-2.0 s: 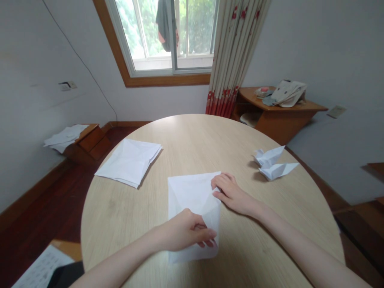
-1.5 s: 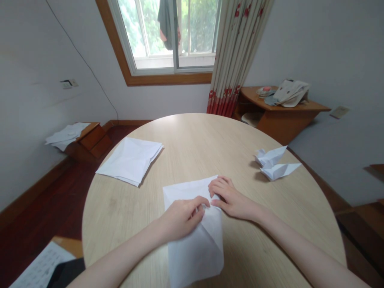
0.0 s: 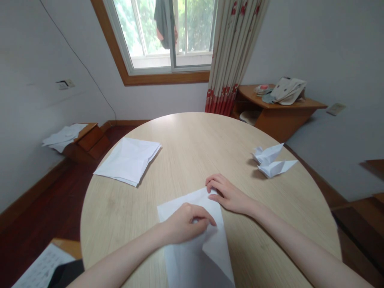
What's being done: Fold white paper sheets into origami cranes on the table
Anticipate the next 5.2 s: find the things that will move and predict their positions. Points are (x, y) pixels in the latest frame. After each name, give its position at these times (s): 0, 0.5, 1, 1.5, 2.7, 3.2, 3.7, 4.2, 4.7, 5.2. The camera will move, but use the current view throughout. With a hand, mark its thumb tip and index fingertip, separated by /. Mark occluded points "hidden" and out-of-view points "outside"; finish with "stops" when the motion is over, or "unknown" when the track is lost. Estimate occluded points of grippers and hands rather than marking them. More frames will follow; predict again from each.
left hand: (206, 224)/(217, 230) (212, 225)/(214, 224) (208, 223)/(217, 226) (209, 225)/(221, 230) (209, 226)/(211, 221) (207, 223)/(210, 216) (201, 218)/(207, 215) stops
right hand: (208, 195)/(210, 195) (207, 199)/(210, 198) (208, 198)/(213, 199) (208, 199)/(212, 197) (213, 181)/(219, 190) (212, 183)/(217, 188) (212, 193)/(218, 198) (217, 205)/(229, 212) (219, 216)/(230, 218) (219, 216)/(230, 218)

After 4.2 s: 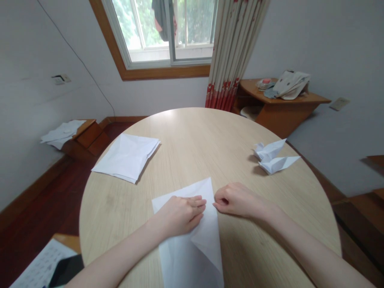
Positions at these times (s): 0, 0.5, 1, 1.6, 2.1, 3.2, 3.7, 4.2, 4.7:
white square paper sheet: (189, 232) (189, 233) (190, 233) (190, 233) (190, 233) (199, 233) (195, 224) (194, 201) (202, 185)
left hand: (201, 214)/(207, 213) (202, 214)/(207, 211) (201, 214)/(206, 212) (201, 214)/(206, 212) (202, 214)/(207, 213) (197, 213)/(198, 214) (194, 200)/(199, 196) (188, 191)/(195, 183) (195, 228)/(199, 184)
right hand: (217, 202)/(229, 208) (219, 212)/(230, 214) (219, 212)/(229, 214) (219, 212)/(230, 211) (219, 213)/(230, 213) (212, 193)/(211, 198) (211, 193)/(207, 196) (209, 187)/(202, 173) (216, 171)/(208, 167)

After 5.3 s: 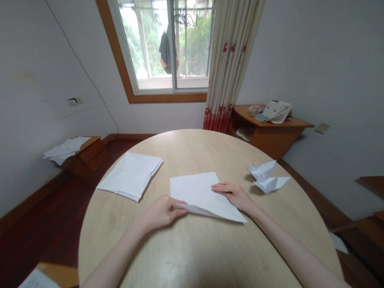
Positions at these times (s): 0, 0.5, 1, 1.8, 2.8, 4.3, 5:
white square paper sheet: (203, 196) (201, 190) (200, 190) stops
left hand: (186, 211)/(190, 215) (180, 190)/(173, 201) (180, 189)/(176, 199) (184, 199)/(173, 175) (191, 210)/(204, 206) (183, 212)/(192, 202) (181, 213)/(189, 199)
right hand: (219, 191)/(211, 190) (224, 189)/(218, 190) (234, 182)/(216, 186) (216, 196)/(216, 174) (212, 196)/(205, 187) (220, 193)/(213, 186) (225, 192)/(212, 186)

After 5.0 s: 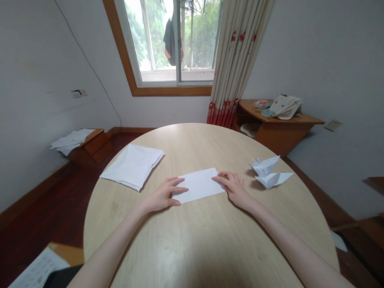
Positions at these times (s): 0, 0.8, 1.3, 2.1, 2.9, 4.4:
white square paper sheet: (199, 185) (190, 194) (190, 194) (196, 189) (197, 190) (197, 192)
left hand: (180, 204)/(188, 191) (192, 214)/(188, 178) (193, 214)/(190, 178) (187, 195)/(193, 177) (186, 206)/(196, 186) (195, 211)/(194, 191)
right hand: (225, 186)/(212, 180) (206, 205)/(198, 198) (207, 201)/(200, 196) (230, 180)/(219, 168) (207, 210)/(195, 195) (205, 209)/(197, 193)

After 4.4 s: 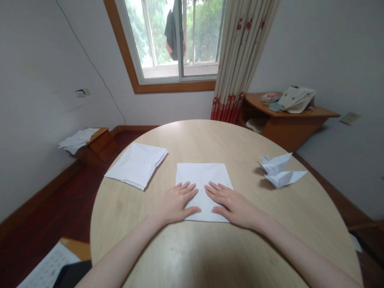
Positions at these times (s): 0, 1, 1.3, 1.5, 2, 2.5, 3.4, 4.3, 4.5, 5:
white square paper sheet: (202, 191) (206, 191) (204, 198) (203, 201) (203, 195) (202, 185) (203, 183) (203, 185) (203, 186) (202, 189)
left hand: (200, 211)/(200, 190) (195, 214)/(199, 217) (194, 213)/(183, 219) (190, 208)/(188, 214) (187, 194)/(186, 200) (180, 177)/(180, 168) (188, 185)/(175, 162) (199, 199)/(202, 185) (202, 199)/(203, 186) (202, 202)/(202, 187)
right hand: (211, 209)/(203, 192) (221, 196)/(208, 199) (225, 193)/(210, 203) (226, 186)/(212, 202) (239, 176)/(213, 196) (221, 185)/(219, 187) (223, 180)/(232, 163) (211, 196)/(203, 181) (210, 197)/(201, 183) (208, 202)/(200, 186)

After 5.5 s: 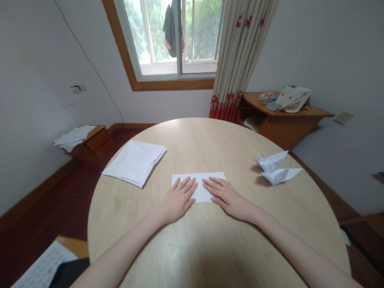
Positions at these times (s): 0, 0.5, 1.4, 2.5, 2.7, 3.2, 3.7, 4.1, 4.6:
white square paper sheet: (200, 187) (201, 188) (201, 187) (203, 187) (203, 188) (205, 188) (204, 189) (204, 192) (206, 196)
left hand: (194, 199)/(200, 185) (189, 200)/(195, 184) (180, 204)/(184, 175) (190, 192)/(184, 168) (188, 187)/(187, 168) (190, 193)/(194, 183) (191, 195)/(195, 195) (191, 194)/(195, 198) (194, 199)/(198, 192)
right hand: (211, 197)/(201, 184) (214, 198)/(205, 184) (221, 198)/(217, 172) (225, 178)/(223, 166) (229, 180)/(223, 171) (238, 189)/(219, 182) (229, 192)/(215, 189) (225, 196)/(218, 200) (223, 198)/(213, 189)

